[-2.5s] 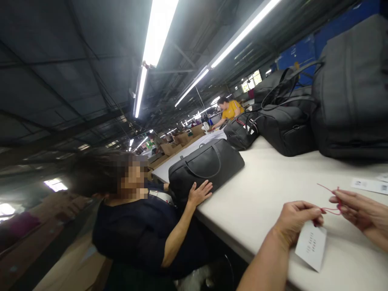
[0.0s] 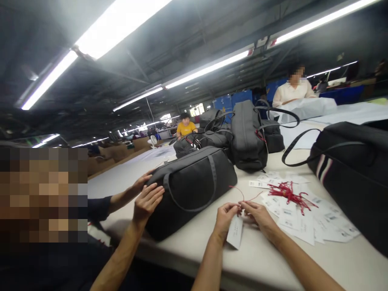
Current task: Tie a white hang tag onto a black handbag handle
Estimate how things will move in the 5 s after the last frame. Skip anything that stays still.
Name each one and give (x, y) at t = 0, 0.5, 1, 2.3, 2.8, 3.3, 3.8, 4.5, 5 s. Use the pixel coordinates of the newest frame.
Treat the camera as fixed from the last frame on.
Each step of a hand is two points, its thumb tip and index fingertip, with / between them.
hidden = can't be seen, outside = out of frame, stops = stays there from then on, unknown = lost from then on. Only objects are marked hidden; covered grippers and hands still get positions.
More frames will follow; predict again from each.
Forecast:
white hang tag with red string: (235, 231) (245, 225) (250, 223) hidden hidden (248, 249) (222, 263) (207, 192) (209, 193)
black handbag with striped trim: (191, 190) (191, 186) (189, 187) hidden hidden (183, 215) (192, 212) stops
left hand: (240, 207)/(240, 208) (226, 163)/(218, 144) (214, 159)/(210, 156) unknown
right hand: (240, 203)/(239, 206) (246, 195)/(244, 200) (250, 193)/(247, 197) (238, 227)/(232, 233) (228, 217)/(229, 228) (230, 224)/(225, 236) (207, 224)/(203, 240) (202, 171)/(202, 172) (194, 172)/(190, 173)

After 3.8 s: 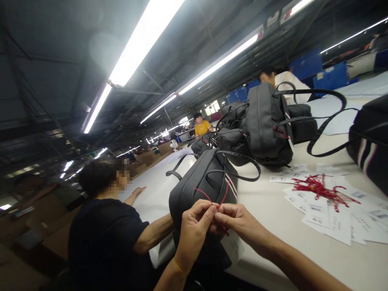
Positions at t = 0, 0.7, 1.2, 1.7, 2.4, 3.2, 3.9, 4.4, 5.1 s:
white hang tag with red string: (231, 246) (221, 187) (223, 188) (223, 188) (219, 186) (221, 195) stops
left hand: (216, 207)/(219, 208) (205, 168)/(204, 171) (207, 170)/(204, 169) (203, 168)/(203, 170) (203, 171)/(203, 171) (207, 165)/(207, 167) (208, 168)/(209, 167) (208, 168)/(208, 166) (203, 166)/(203, 167)
right hand: (214, 212)/(214, 226) (215, 169)/(216, 170) (207, 170)/(204, 171) (208, 175)/(204, 173) unknown

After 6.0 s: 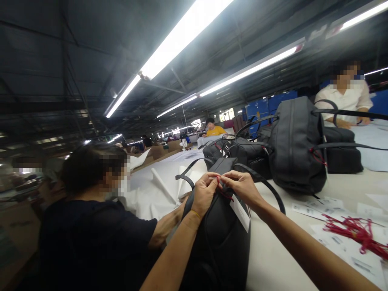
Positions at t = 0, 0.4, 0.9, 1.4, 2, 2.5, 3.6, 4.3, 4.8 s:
left hand: (221, 177)/(220, 178) (217, 179)/(218, 181) (221, 179)/(219, 179) (219, 180)/(218, 182) (222, 180)/(222, 179) (226, 183)/(224, 180) (225, 184)/(224, 185) (218, 183)/(218, 183) (222, 182)/(221, 181)
right hand: (220, 178)/(220, 181) (220, 181)/(220, 185) (222, 182)/(220, 184) (222, 182)/(220, 185) (222, 183)/(221, 186) (225, 180)/(225, 183) (227, 186)/(223, 183) (221, 185)/(221, 186) (223, 182)/(221, 178)

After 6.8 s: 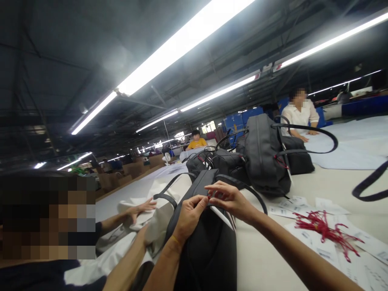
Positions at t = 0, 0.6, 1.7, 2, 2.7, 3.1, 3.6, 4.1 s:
left hand: (209, 199)/(213, 201) (214, 202)/(213, 213) (212, 203)/(213, 212) (211, 203)/(213, 212) (214, 207)/(215, 216) (217, 207)/(218, 217) (202, 195)/(204, 199) (200, 196)/(199, 193)
right hand: (208, 200)/(204, 191) (218, 205)/(218, 208) (213, 196)/(223, 207) (217, 190)/(222, 203) (219, 206)/(223, 210) (220, 206)/(226, 207) (229, 220)/(227, 225) (230, 221)/(225, 224)

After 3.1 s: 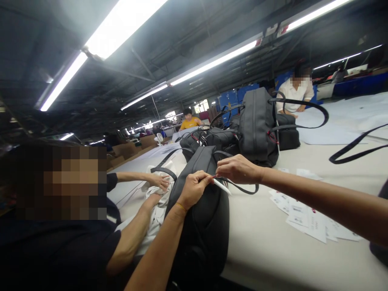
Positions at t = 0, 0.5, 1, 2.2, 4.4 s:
white hang tag with red string: (221, 186) (218, 187) (219, 186) (225, 206) (220, 169)
black handbag with striped trim: (200, 212) (200, 212) (200, 212) (200, 212) (200, 176)
left hand: (213, 177)/(214, 185) (199, 167)/(201, 171) (197, 168)/(196, 167) (200, 170)/(200, 166) (189, 188)/(177, 181)
right hand: (216, 176)/(221, 177) (225, 187)/(223, 191) (225, 188)/(220, 191) (223, 198)/(221, 188) (216, 200)/(221, 178)

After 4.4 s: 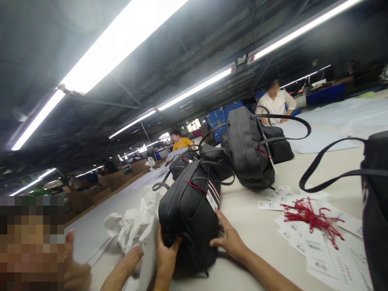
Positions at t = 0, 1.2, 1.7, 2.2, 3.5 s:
white hang tag with red string: (212, 200) (213, 177) (216, 178) stops
black handbag with striped trim: (190, 212) (197, 184) stops
bunch of white tags with red strings: (315, 230) (315, 230) (315, 230) (304, 251) (272, 251)
left hand: (177, 232)/(161, 223) (193, 198)/(179, 193) outside/(214, 276) unknown
right hand: (214, 243)/(216, 209) (215, 216)/(214, 205) (258, 233)/(249, 224) (279, 230)/(278, 229) (268, 237)/(262, 228)

